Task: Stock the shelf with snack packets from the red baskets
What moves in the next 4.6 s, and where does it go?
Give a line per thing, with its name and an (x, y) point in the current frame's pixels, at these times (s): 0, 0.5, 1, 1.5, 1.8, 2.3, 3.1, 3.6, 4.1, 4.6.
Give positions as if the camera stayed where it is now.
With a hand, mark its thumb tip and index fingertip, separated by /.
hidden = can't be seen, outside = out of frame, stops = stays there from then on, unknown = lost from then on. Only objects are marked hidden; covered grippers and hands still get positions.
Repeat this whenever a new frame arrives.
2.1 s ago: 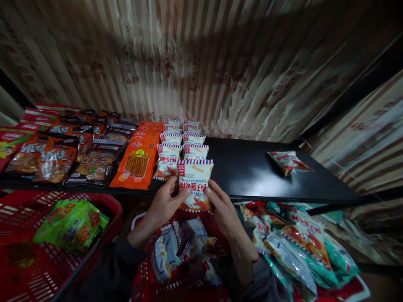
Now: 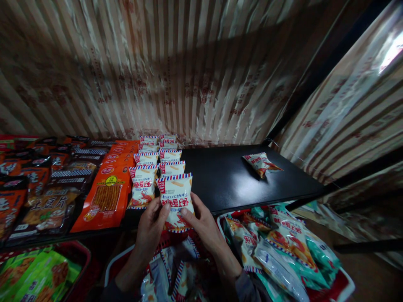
white shrimp snack packet with striped edges: (176, 201) (175, 204) (172, 210) (170, 211) (170, 211) (168, 211) (189, 195) (199, 196) (194, 195) (195, 191)
left hand: (172, 203)/(171, 196) (172, 206)/(172, 198) (167, 206)/(168, 200) (164, 208)/(165, 202) (163, 208)/(165, 203) (160, 205)/(163, 204) (181, 220)/(177, 199) (195, 233)/(195, 208) (190, 232)/(189, 206) (193, 228)/(192, 203)
right hand: (182, 209)/(181, 191) (181, 212)/(181, 194) (177, 217)/(176, 198) (176, 219)/(174, 200) (175, 219)/(174, 200) (174, 217)/(173, 199) (197, 201)/(198, 188) (205, 199)/(207, 189) (197, 204)/(201, 187) (201, 200)/(204, 185)

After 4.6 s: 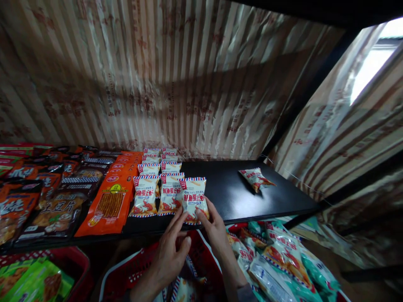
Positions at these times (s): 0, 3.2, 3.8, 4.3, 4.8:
white shrimp snack packet with striped edges: (193, 200) (185, 160) stops
white shrimp snack packet with striped edges: hidden hidden (169, 290) (162, 296) (162, 267)
left hand: (190, 235)/(190, 211) outside (161, 301)/(167, 278) (160, 259)/(161, 258) (156, 244)/(160, 244)
right hand: (198, 209)/(202, 196) (171, 262)/(168, 253) (175, 275)/(175, 282) (170, 260)/(174, 270) (177, 243)/(179, 255)

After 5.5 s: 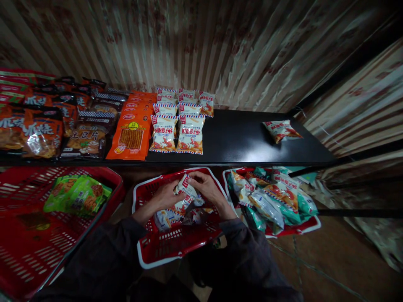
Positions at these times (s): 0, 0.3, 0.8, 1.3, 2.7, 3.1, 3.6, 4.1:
white shrimp snack packet with striped edges: (185, 193) (189, 188) (196, 183) (197, 184) (170, 164) (164, 167) stops
left hand: (185, 195)/(185, 187) (187, 193)/(187, 189) (185, 187)/(187, 181) (183, 188)/(190, 183) (163, 160)/(162, 152) (157, 154)/(157, 155) (148, 153)/(149, 150) (148, 153)/(150, 147)
right hand: (188, 180)/(188, 180) (196, 172)/(198, 176) (208, 167)/(208, 170) (211, 166)/(210, 170) (186, 175)/(185, 172) (186, 174)/(182, 174) (187, 175)/(183, 182) (188, 176)/(184, 184)

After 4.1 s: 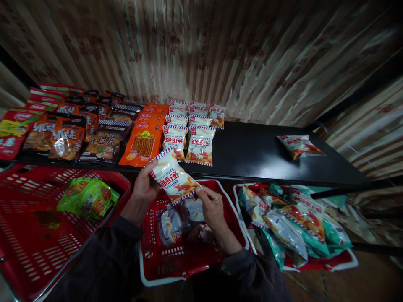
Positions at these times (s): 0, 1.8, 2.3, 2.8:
white shrimp snack packet with striped edges: (173, 176) (179, 186) (177, 185) (176, 180)
right hand: (197, 188)/(192, 197) (181, 215)/(172, 215) (180, 215)/(171, 213) (199, 198)/(202, 194)

